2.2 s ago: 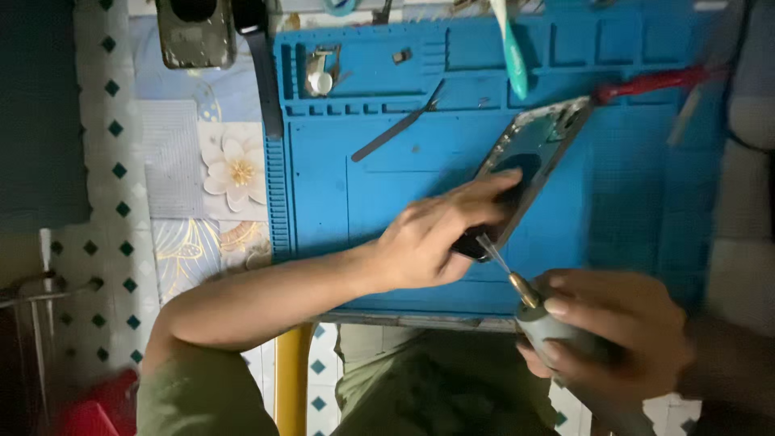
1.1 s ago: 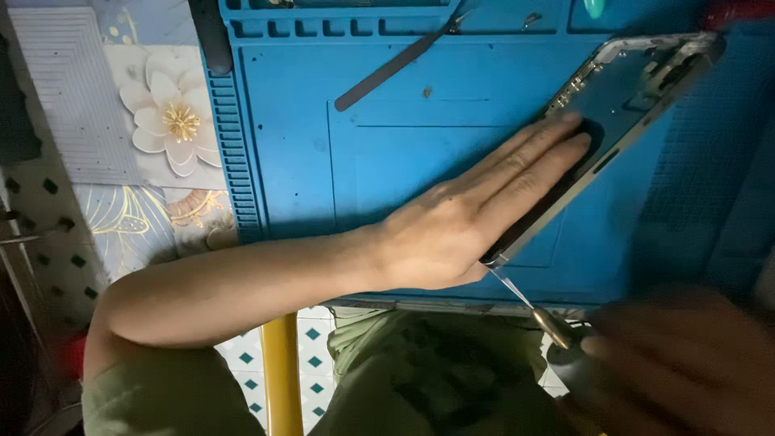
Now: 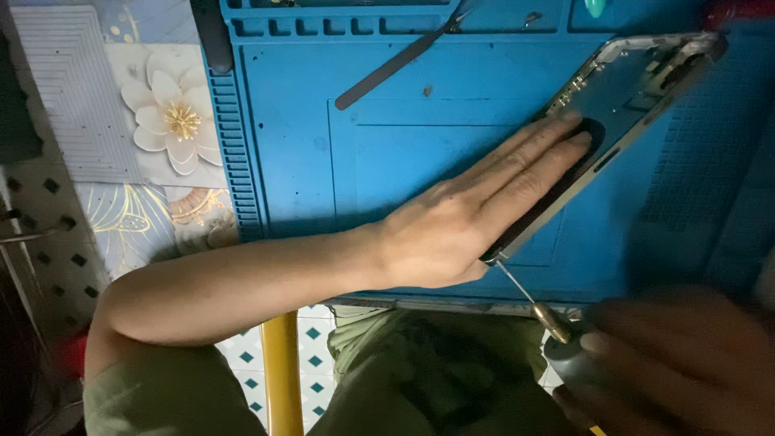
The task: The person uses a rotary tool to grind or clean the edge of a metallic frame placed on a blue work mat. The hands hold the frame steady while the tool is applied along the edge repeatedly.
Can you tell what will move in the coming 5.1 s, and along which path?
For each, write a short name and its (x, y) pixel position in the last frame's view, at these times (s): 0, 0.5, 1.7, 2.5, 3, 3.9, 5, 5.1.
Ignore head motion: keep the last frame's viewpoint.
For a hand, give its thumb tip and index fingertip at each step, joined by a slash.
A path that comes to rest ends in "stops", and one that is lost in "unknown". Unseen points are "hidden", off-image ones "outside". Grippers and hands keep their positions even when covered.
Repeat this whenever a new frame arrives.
gray rotary tool: (579, 368) (574, 368) (572, 368) (576, 368) (563, 362) stops
left hand: (530, 211)/(566, 149) (535, 204)/(568, 144) (533, 200)/(573, 145) (506, 195)/(573, 144) (535, 228)/(574, 143) (547, 239)/(579, 145) (547, 243)/(577, 145) (512, 221)/(580, 143)
right hand: (599, 420)/(586, 342) (575, 408)/(580, 342) (561, 400)/(564, 389) (579, 414)/(581, 364) (567, 407)/(566, 389) (559, 393)/(576, 387) (562, 402)/(581, 392) (556, 392)/(580, 390)

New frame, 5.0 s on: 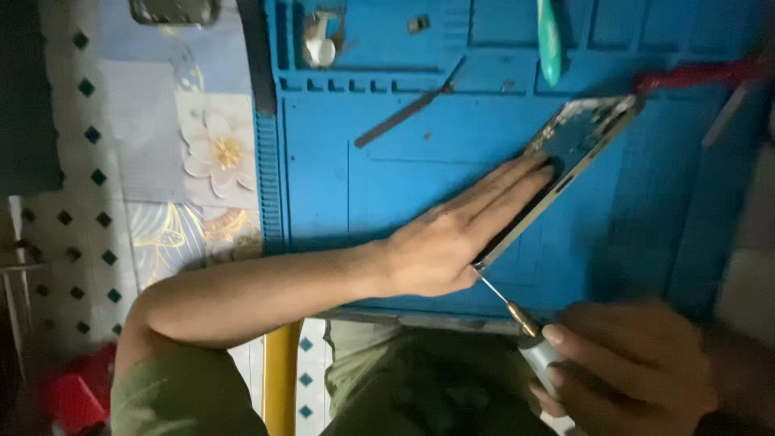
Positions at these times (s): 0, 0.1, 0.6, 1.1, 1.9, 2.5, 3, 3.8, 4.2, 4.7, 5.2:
left hand: (524, 253)/(540, 175) (497, 239)/(542, 173) (518, 245)/(543, 175) (516, 244)/(542, 174) (513, 239)/(542, 174) (512, 241)/(539, 176) (523, 256)/(543, 174) (521, 244)/(546, 174) (525, 256)/(544, 174) (520, 241)/(543, 174) (514, 239)/(543, 174)
right hand: (546, 401)/(559, 386) (540, 390)/(558, 381) (538, 386)/(565, 381) (525, 386)/(552, 379) (532, 392)/(557, 382) (533, 386)/(557, 380) (527, 389)/(553, 379) (536, 387)/(557, 378) (538, 396)/(555, 379) (528, 391)/(552, 376) (534, 391)/(552, 376)

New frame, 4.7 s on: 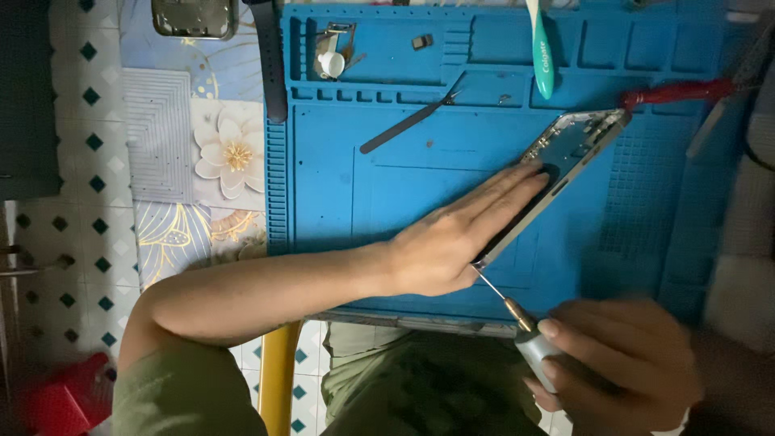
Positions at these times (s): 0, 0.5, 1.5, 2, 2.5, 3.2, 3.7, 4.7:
right hand: (525, 388)/(548, 372) (531, 388)/(548, 371) (536, 392)/(556, 374) (534, 392)/(550, 376) (540, 394)/(551, 378) (535, 392)/(551, 377) (526, 381)/(551, 375) (520, 387)/(547, 372)

